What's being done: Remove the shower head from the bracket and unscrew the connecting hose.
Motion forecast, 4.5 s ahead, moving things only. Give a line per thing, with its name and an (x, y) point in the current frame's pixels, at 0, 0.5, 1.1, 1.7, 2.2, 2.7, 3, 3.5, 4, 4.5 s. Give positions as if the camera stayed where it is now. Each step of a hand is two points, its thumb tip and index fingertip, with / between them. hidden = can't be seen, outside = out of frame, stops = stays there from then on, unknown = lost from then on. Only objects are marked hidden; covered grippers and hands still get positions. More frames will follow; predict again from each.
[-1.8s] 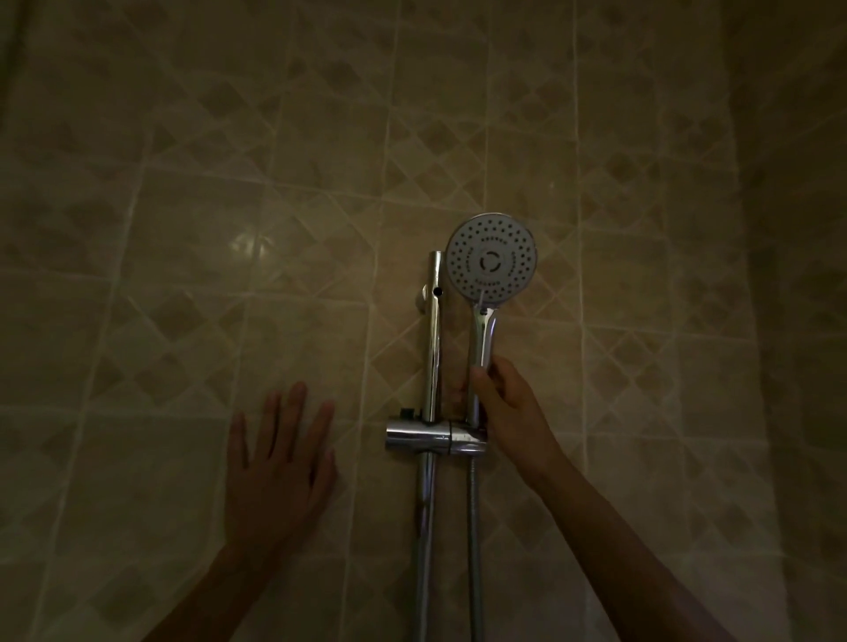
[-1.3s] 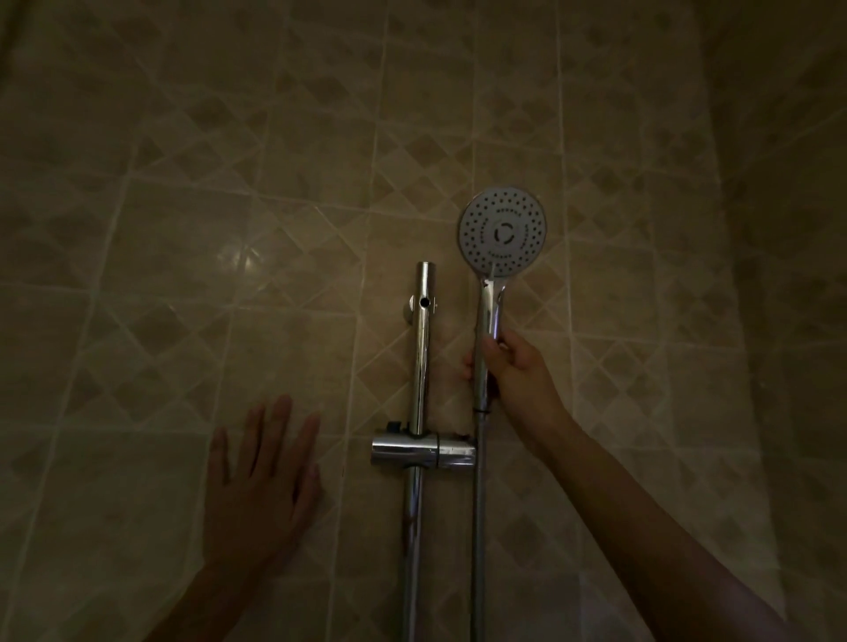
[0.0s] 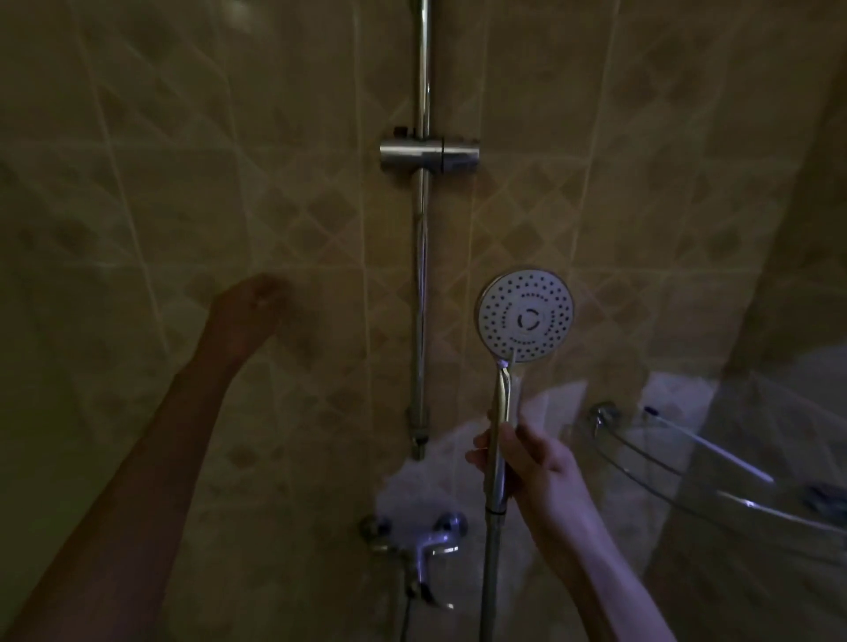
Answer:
chrome handheld shower head: (513, 357) (490, 461) (497, 534) (591, 634) outside outside (612, 640) (628, 641) (613, 623) (604, 624)
flexible metal shower hose: (490, 582) outside outside outside outside outside outside outside outside outside
left hand: (286, 297)/(287, 285) (413, 616)/(440, 632) outside outside outside outside outside outside outside outside
right hand: (505, 426)/(485, 435) (478, 531)/(464, 534) (475, 608)/(465, 612) outside outside outside outside outside outside outside

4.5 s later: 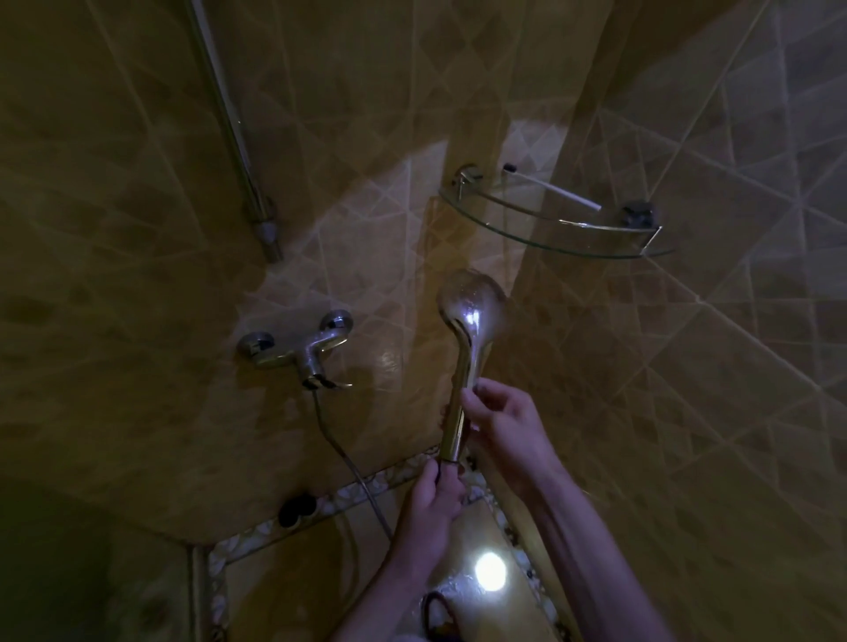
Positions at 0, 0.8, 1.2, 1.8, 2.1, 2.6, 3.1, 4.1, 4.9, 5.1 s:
chrome handheld shower head: (471, 342) (486, 347) (495, 348) (473, 349) (473, 349) (484, 346) (490, 348) (483, 343) (499, 352) (492, 348)
left hand: (455, 469)/(467, 481) (461, 473)/(470, 483) (463, 470)/(472, 483) (458, 471)/(466, 484) (457, 474)/(463, 487) (458, 469)/(468, 482) (466, 480)/(469, 485) (469, 476)/(474, 481) (463, 498)/(470, 488) (467, 491)/(471, 487)
right hand: (458, 394)/(451, 400) (461, 391)/(460, 388) (461, 381)/(456, 380) (455, 388)/(452, 389) (460, 394)/(461, 377) (460, 388)/(449, 375) (471, 381)/(456, 371) (474, 386)/(467, 384) (481, 400)/(455, 389) (466, 396)/(455, 399)

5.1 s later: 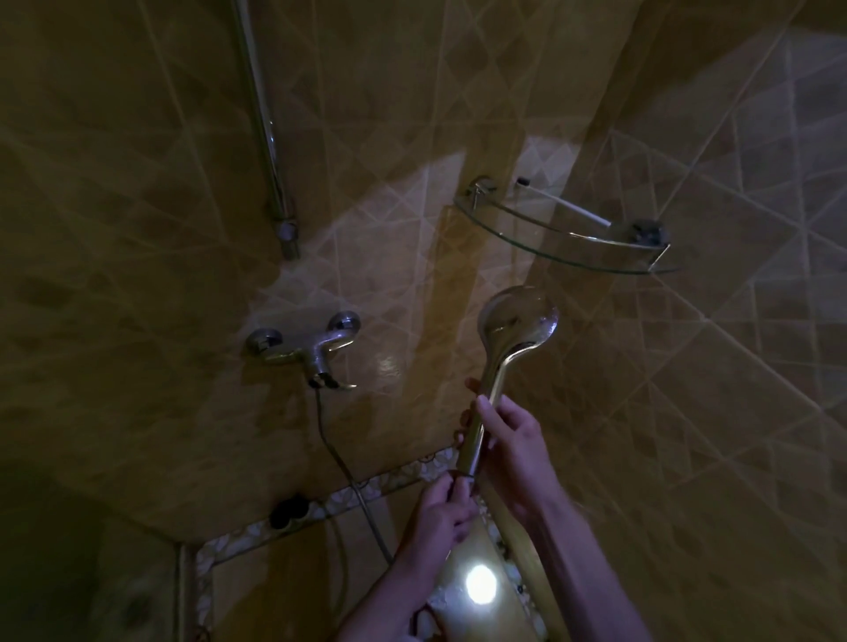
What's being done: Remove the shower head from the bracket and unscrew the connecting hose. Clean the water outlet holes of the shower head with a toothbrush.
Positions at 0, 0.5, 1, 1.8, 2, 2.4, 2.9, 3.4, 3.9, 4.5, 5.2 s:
chrome handheld shower head: (503, 353) (487, 350) (486, 349) (483, 347) (503, 348) (511, 340) (513, 329) (511, 286) (528, 143) outside outside
flexible metal shower hose: (355, 487) (353, 486) (357, 490) (358, 487) (358, 482) (354, 478) (405, 491) (405, 422) (363, 245) (352, 94) (321, 106)
left hand: (471, 494)/(477, 490) (469, 484)/(477, 483) (470, 502)/(472, 490) (491, 502)/(479, 495) (489, 497)/(478, 490) (467, 487)/(478, 472) (425, 353)/(442, 357) (411, 247)/(422, 255) outside outside outside
right hand: (476, 398)/(463, 402) (470, 398)/(463, 394) (474, 410)/(464, 392) (476, 391)/(467, 401) (473, 395)/(469, 389) (486, 403)/(484, 379) (506, 370)/(496, 353) (505, 323)/(496, 330) (527, 197)/(508, 189) (556, 43)/(527, 27) (597, 5)/outside

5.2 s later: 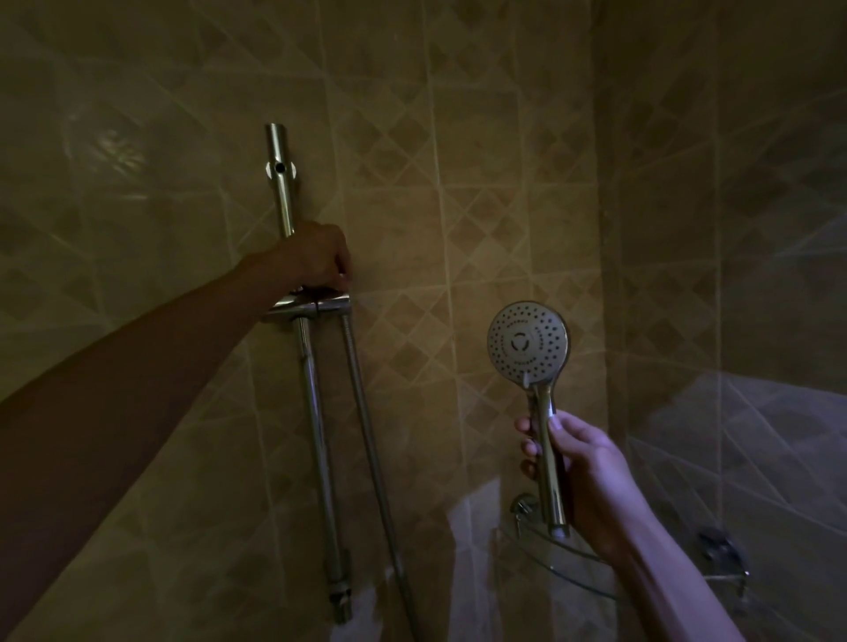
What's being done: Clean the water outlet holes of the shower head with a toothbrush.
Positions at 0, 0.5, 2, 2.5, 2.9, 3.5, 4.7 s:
chrome handheld shower head: (536, 384) (526, 393) outside outside outside outside outside
flexible metal shower hose: (375, 470) (380, 482) (407, 581) stops
white toothbrush with dark bristles: (612, 528) (612, 528) (612, 528) (612, 528) (612, 528) (601, 508) outside
left hand: (346, 285)/(347, 278) (353, 288)/(338, 299) outside outside outside outside outside
right hand: (547, 425)/(523, 410) (537, 436)/(512, 420) outside outside (646, 555)/(635, 565) (612, 511)/(611, 497) outside

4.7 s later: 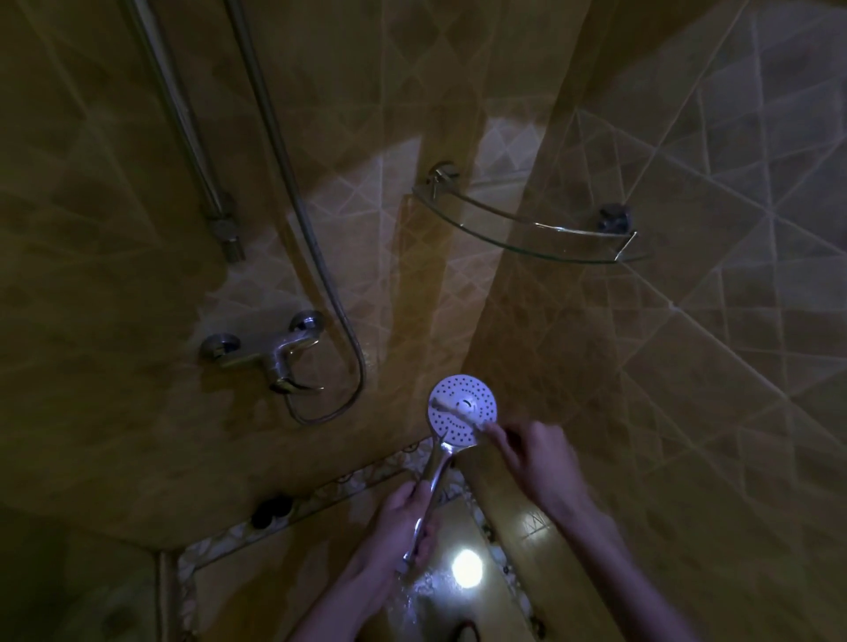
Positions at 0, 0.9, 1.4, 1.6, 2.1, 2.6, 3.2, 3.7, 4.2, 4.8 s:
white toothbrush with dark bristles: (476, 425) (489, 407) (509, 387) (491, 442) (495, 406) (502, 387) (468, 428) (497, 387) (488, 431) (507, 406)
left hand: (428, 487)/(432, 505) (444, 489)/(450, 509) (449, 487)/(456, 507) (444, 485)/(453, 505) (440, 483)/(445, 505) (440, 481)/(448, 499) (438, 489)/(446, 510) (443, 495)/(446, 518) (440, 489)/(448, 507) (438, 491)/(451, 506)
right hand: (487, 424)/(501, 444) (495, 405)/(517, 428) (517, 391)/(514, 402) (494, 440)/(510, 463) (505, 406)/(507, 421) (507, 390)/(504, 406) (479, 438)/(500, 441) (505, 385)/(519, 405) (500, 425)/(513, 436) (514, 414)/(509, 425)

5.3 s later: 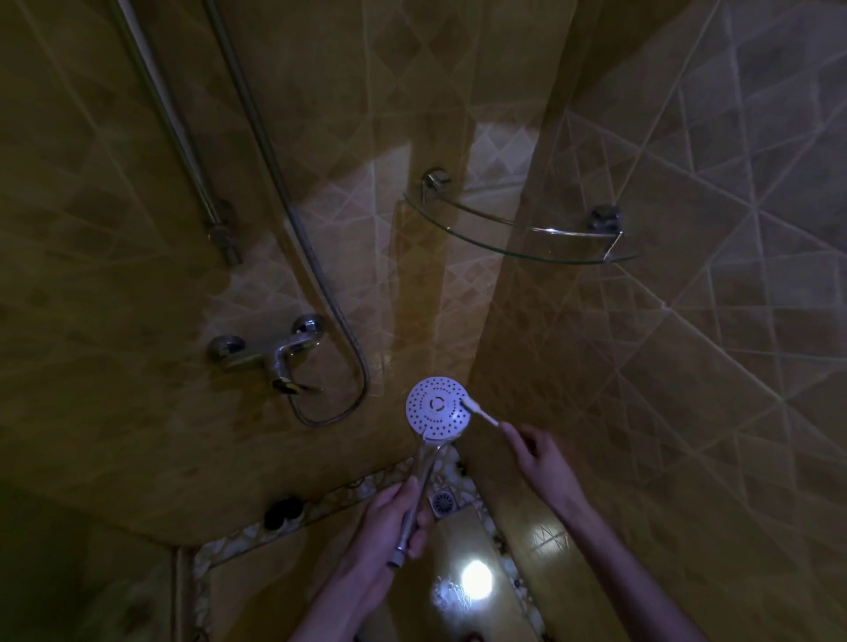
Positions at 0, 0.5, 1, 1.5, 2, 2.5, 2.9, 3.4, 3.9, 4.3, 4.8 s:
chrome handheld shower head: (431, 439) (430, 445) (435, 449) (438, 450) (439, 452) (447, 458) (449, 454) (443, 456) stops
white toothbrush with dark bristles: (495, 422) (463, 450) (474, 416) (472, 397) (456, 436) (485, 406) (487, 397) (462, 445) (479, 436) (479, 428) (482, 401)
left hand: (418, 482)/(434, 496) (416, 487)/(427, 506) (419, 492)/(427, 511) (423, 491)/(428, 514) (424, 496)/(423, 521) (432, 498)/(429, 525) (431, 493)/(434, 517) (426, 500)/(423, 529) stops
right hand: (501, 426)/(498, 448) (471, 451)/(483, 473) (482, 410)/(497, 438) (476, 393)/(488, 416) (464, 436)/(488, 447) (489, 401)/(498, 423) (493, 398)/(507, 417) (469, 437)/(489, 455) (486, 427)/(492, 448) (485, 419)/(492, 440) (486, 399)/(495, 421)

